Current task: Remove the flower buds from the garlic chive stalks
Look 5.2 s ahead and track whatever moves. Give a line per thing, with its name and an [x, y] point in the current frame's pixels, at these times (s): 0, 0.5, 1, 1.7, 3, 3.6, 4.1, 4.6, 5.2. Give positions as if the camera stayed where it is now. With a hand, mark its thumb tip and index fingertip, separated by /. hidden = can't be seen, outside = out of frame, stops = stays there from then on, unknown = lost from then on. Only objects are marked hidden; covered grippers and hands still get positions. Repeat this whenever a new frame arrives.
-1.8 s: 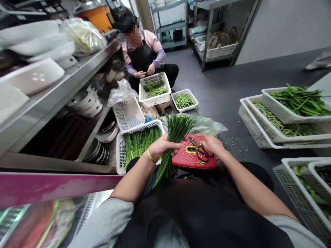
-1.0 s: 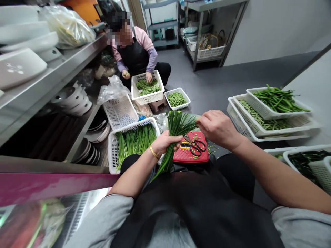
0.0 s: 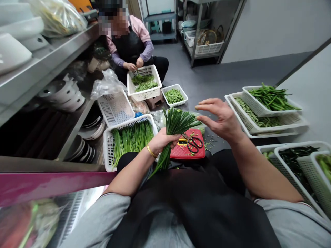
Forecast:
left hand: [185, 137]/[175, 140] [184, 136]/[178, 139] [186, 136]/[178, 139] [190, 137]/[182, 140] [184, 136]/[179, 140] [187, 140]/[180, 142] [185, 139]/[178, 141] [187, 138]/[179, 141] [189, 137]/[181, 141]
right hand: [196, 118]/[196, 113] [197, 122]/[197, 125] [233, 94]/[218, 110] [195, 121]/[196, 123] [212, 98]/[205, 107] [192, 120]/[189, 119] [198, 116]/[193, 114] [193, 123]/[194, 125] [180, 127]/[181, 125]

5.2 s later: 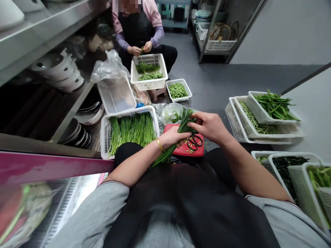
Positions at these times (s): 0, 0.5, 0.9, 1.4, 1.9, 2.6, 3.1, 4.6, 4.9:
bunch of trimmed garlic chives: [177, 136] [179, 137] [188, 136] [199, 138] [193, 138] [190, 138] [192, 139] [185, 136] [187, 135]
left hand: [196, 134]/[186, 137] [193, 137]/[188, 137] [206, 138]/[194, 137] [215, 140]/[202, 139] [211, 137]/[198, 138] [207, 138]/[195, 138] [211, 138]/[196, 139] [203, 134]/[193, 135] [205, 134]/[192, 138]
right hand: [187, 123]/[188, 121] [192, 128]/[194, 129] [200, 127]/[200, 127] [212, 129]/[207, 128] [208, 126]/[204, 126] [206, 124]/[204, 126] [230, 111]/[228, 116] [209, 124]/[210, 127] [255, 110]/[236, 117]

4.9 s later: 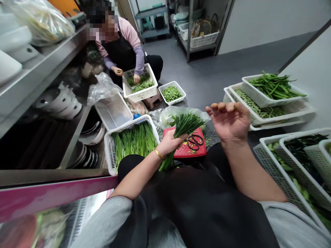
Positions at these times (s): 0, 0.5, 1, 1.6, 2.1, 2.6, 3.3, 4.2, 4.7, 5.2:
bunch of trimmed garlic chives: [175, 139] [106, 111] [119, 135] [147, 138] [146, 135] stops
bunch of budded garlic chives: hidden hidden hidden hidden [179, 104] [179, 104] [182, 113] [181, 111] [178, 105] [181, 94]
left hand: [192, 135]/[183, 141] [112, 97]/[114, 102] [125, 127]/[122, 129] [151, 127]/[148, 127] [182, 121]/[182, 121] [185, 129]/[186, 125] [187, 125]/[188, 128] [188, 125]/[189, 128] [188, 127]/[189, 129] [189, 126]/[188, 123]
right hand: [234, 102]/[219, 112] [198, 127]/[196, 130] [192, 133]/[194, 138] [182, 113]/[181, 117] [185, 110]/[185, 109] unknown

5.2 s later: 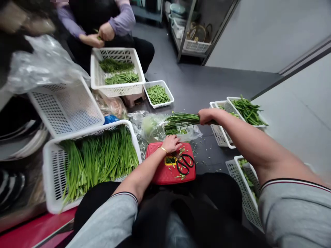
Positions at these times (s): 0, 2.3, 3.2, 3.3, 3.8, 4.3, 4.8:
clear plastic bag of chives: [168, 128] [192, 150] stops
bunch of budded garlic chives: [194, 119] [178, 188] hidden hidden outside hidden hidden
left hand: [181, 144]/[180, 140] [179, 180]/[172, 169] [194, 212]/[182, 186] [194, 225]/[187, 190] [181, 215]/[190, 189] [181, 227]/[194, 199] [185, 230]/[187, 199]
right hand: [204, 125]/[204, 126] [151, 174]/[150, 170] [158, 223]/[154, 206] [158, 225]/[156, 209] [150, 223]/[153, 211] [219, 183]/[207, 167] [285, 165]/[246, 148]

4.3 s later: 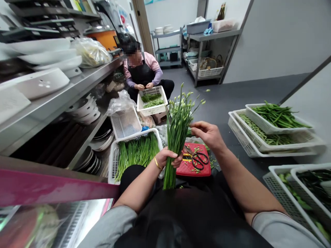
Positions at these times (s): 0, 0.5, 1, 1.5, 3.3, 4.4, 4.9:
bunch of budded garlic chives: [175, 141] [178, 146] [177, 146] [174, 147] [170, 145] [164, 145] [168, 149]
small handful of budded chive stalks: hidden hidden [199, 132] [276, 126] hidden [256, 114] [206, 123]
left hand: [176, 156]/[187, 152] [180, 164]/[186, 157] [178, 166]/[182, 162] [177, 166]/[183, 157] [176, 159]/[179, 154] [167, 159]/[172, 154] [169, 165]/[174, 159]
right hand: [191, 129]/[190, 129] [212, 112]/[208, 115] [213, 126]/[210, 126] outside unknown

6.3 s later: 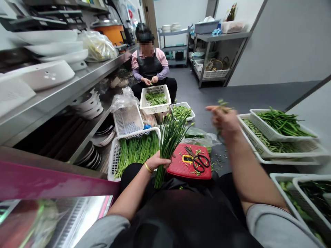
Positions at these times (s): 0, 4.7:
bunch of budded garlic chives: [167, 148] [161, 142]
small handful of budded chive stalks: [220, 124] [251, 110]
left hand: [171, 163]/[174, 158] [168, 152]/[168, 149]
right hand: [218, 107]/[214, 111] [256, 65]/[248, 80]

